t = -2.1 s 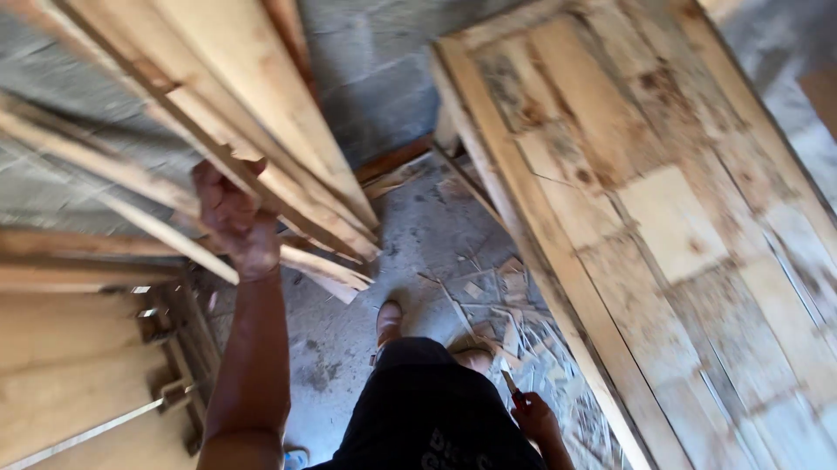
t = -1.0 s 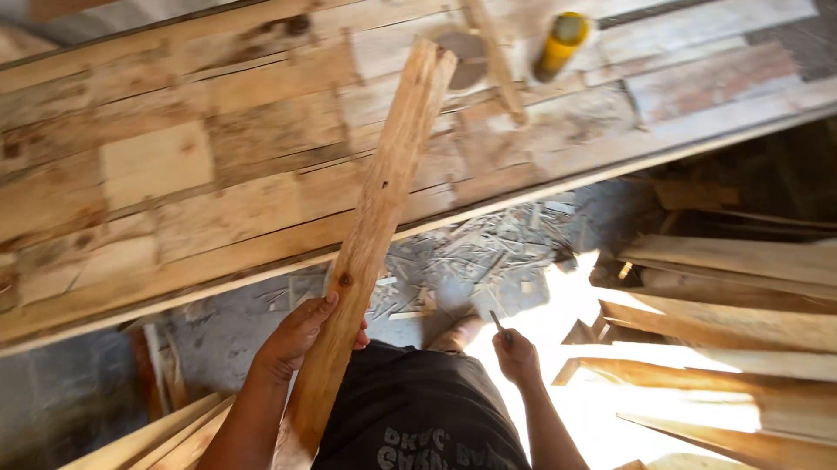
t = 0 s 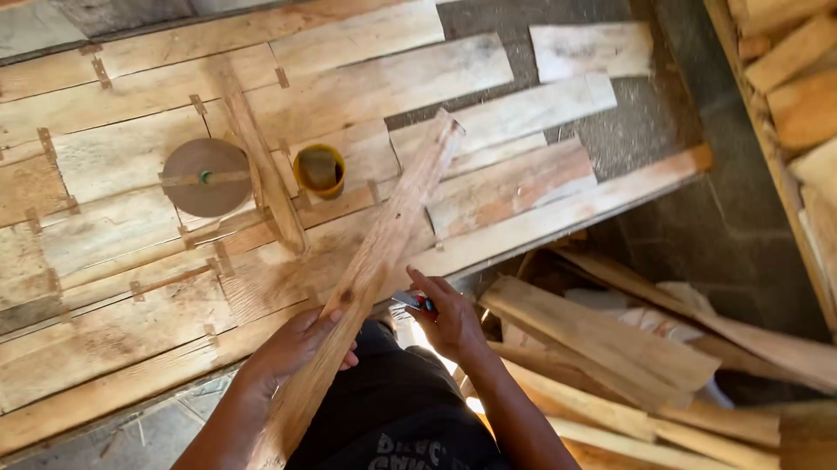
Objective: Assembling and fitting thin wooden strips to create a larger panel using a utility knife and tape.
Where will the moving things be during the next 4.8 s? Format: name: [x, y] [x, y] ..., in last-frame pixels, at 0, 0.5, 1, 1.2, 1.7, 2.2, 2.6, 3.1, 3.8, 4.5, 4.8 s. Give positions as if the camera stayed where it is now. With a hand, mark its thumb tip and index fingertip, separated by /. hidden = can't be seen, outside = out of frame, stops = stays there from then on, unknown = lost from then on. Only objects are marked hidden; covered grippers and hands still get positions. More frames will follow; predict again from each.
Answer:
red utility knife: [418, 303] [506, 144] [497, 56] [493, 34] [484, 12] [523, 18] [548, 36] [547, 64] [516, 121] stops
long wooden veneer strip: [343, 313] [431, 242] [470, 228] [473, 234] [472, 230] [467, 222] [472, 233] [472, 212] [451, 166] [431, 175] [430, 171]
left hand: [336, 305]/[351, 320] [430, 223]/[439, 243] [471, 218]/[463, 234] [479, 227]/[470, 236] [477, 225]/[464, 225] [467, 212]/[459, 211] [462, 235]/[457, 233] [462, 218]/[454, 216] [456, 143]/[451, 143] [444, 140]/[441, 139] [447, 136]/[443, 135]
right hand: [412, 304]/[410, 262] [488, 147]/[514, 98] [481, 64]/[497, 23] [472, 36]/[485, 15] [464, 14]/[474, 4] [503, 15]/[513, 6] [530, 41]/[535, 27] [529, 67]/[531, 56] [524, 136]/[510, 113] [523, 132]/[512, 102] [524, 136]/[509, 105]

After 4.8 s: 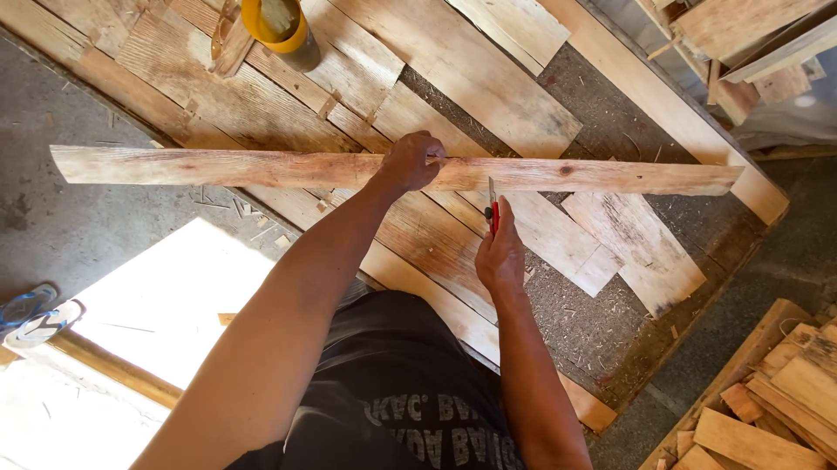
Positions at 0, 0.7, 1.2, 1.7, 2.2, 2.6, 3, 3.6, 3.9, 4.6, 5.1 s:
red utility knife: [493, 215] [473, 185] [471, 181] [472, 184] [473, 196] [472, 200] [472, 201] [471, 204] [472, 214] [471, 181] [470, 179]
left hand: [439, 163]/[439, 159] [457, 185]/[460, 176] [457, 186]/[458, 170] [455, 189]/[457, 172] [455, 185]/[461, 167] [456, 184]/[461, 172] [460, 179]/[461, 170] [462, 175]/[456, 170] [456, 179]/[454, 173] stops
right hand: [490, 235]/[507, 196] [474, 212]/[482, 175] [474, 208]/[481, 169] [476, 210]/[481, 173] [477, 218]/[481, 187] [475, 222]/[481, 190] [475, 224]/[481, 190] [474, 226]/[481, 195] [475, 236]/[482, 206] [474, 202]/[481, 170] [474, 203]/[478, 165]

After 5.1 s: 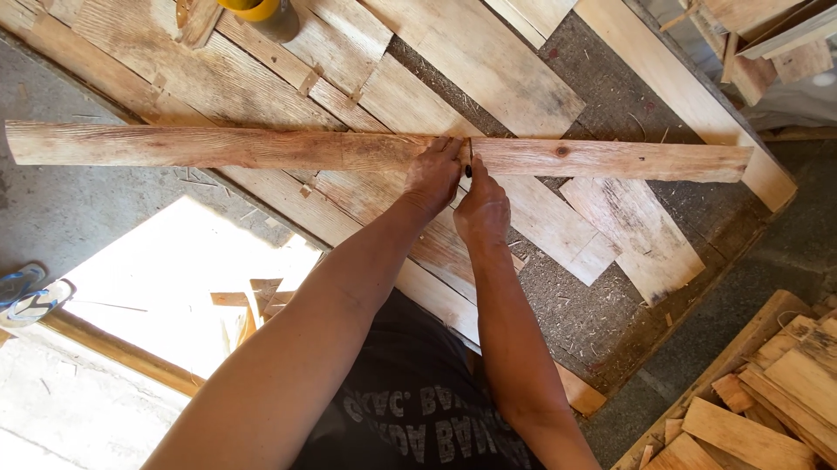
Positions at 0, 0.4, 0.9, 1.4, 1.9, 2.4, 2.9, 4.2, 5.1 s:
red utility knife: [469, 170] [470, 179] [468, 200] [472, 189] [470, 168] [469, 166] [467, 180] [468, 166] [468, 166]
right hand: [473, 195]/[478, 154] [474, 199]/[476, 171] [472, 215]/[476, 186] [476, 210]/[483, 177] [474, 190]/[482, 157] [473, 186]/[479, 154] [475, 200]/[474, 167] [471, 186]/[479, 154] [472, 190]/[474, 154]

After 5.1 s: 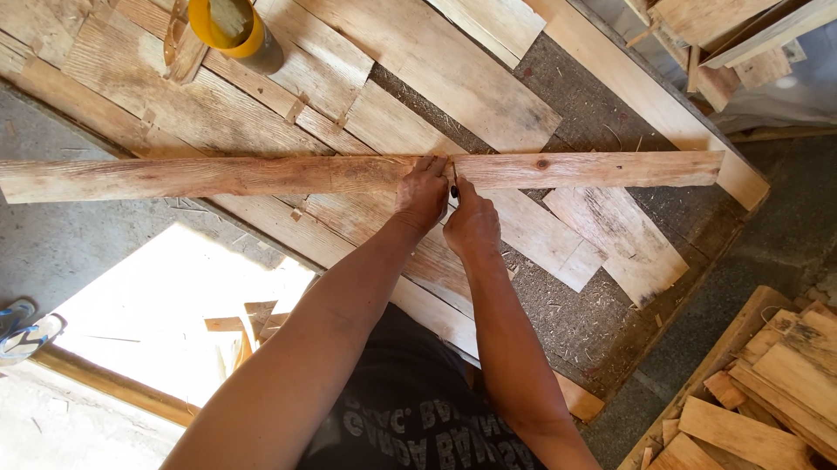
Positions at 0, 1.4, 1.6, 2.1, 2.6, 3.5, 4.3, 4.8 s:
red utility knife: [455, 189] [459, 207] [455, 195] [453, 192] [452, 193] [457, 201] [469, 221] [456, 186]
long wooden veneer strip: [366, 174] [370, 180] [370, 180] [370, 180] [367, 181] [380, 171] stops
right hand: [460, 212]/[460, 177] [461, 227]/[468, 196] [457, 217]/[463, 184] [458, 214]/[463, 182] [456, 212]/[463, 180] [459, 229]/[460, 194] [467, 241]/[475, 209] [456, 209]/[463, 177]

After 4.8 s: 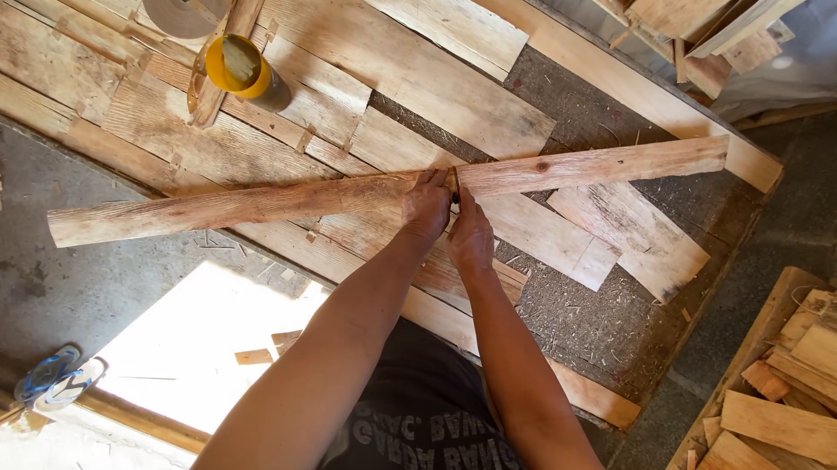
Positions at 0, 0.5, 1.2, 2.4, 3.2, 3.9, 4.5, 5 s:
red utility knife: [456, 195] [454, 197] [469, 273] [473, 292] stops
long wooden veneer strip: [387, 191] [384, 193] [384, 192] [372, 219] [243, 286] [179, 292] [190, 372] [211, 208]
short knotted wooden strip: hidden hidden hidden hidden [685, 217] [687, 284] [580, 337] [555, 332]
left hand: [446, 197]/[447, 196] [446, 194]/[448, 176] [442, 190]/[444, 175] [452, 204]/[451, 200] [447, 199]/[443, 200] [397, 214]/[391, 215] [339, 214]/[341, 214] [458, 306]/[454, 307]
right hand: [461, 217]/[465, 185] [454, 218]/[458, 185] [470, 282]/[476, 268] [485, 193]/[476, 193] [479, 208]/[473, 204] [508, 204]/[492, 187] [485, 214]/[502, 189] [473, 252]/[476, 201]

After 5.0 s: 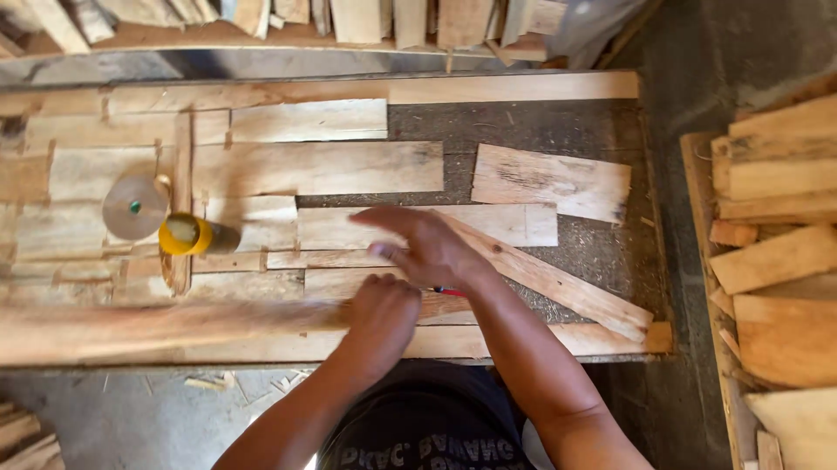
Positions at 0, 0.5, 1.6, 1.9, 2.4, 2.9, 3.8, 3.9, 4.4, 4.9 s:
long wooden veneer strip: [183, 326] [259, 126] outside outside outside outside outside stops
short knotted wooden strip: [549, 281] [549, 281] [549, 281] [549, 281] [549, 281] [549, 281] [549, 281] [549, 281] [524, 291] [579, 213]
left hand: [409, 304]/[408, 306] [456, 331]/[463, 324] [443, 354]/[459, 325] [453, 358]/[468, 330] [449, 361]/[463, 333] [448, 359]/[461, 332] [437, 295]/[432, 289] [431, 281]/[427, 276] [434, 271]/[430, 264] [443, 220]/[440, 216]
right hand: [367, 250]/[352, 215] [397, 278]/[399, 264] outside outside outside outside unknown

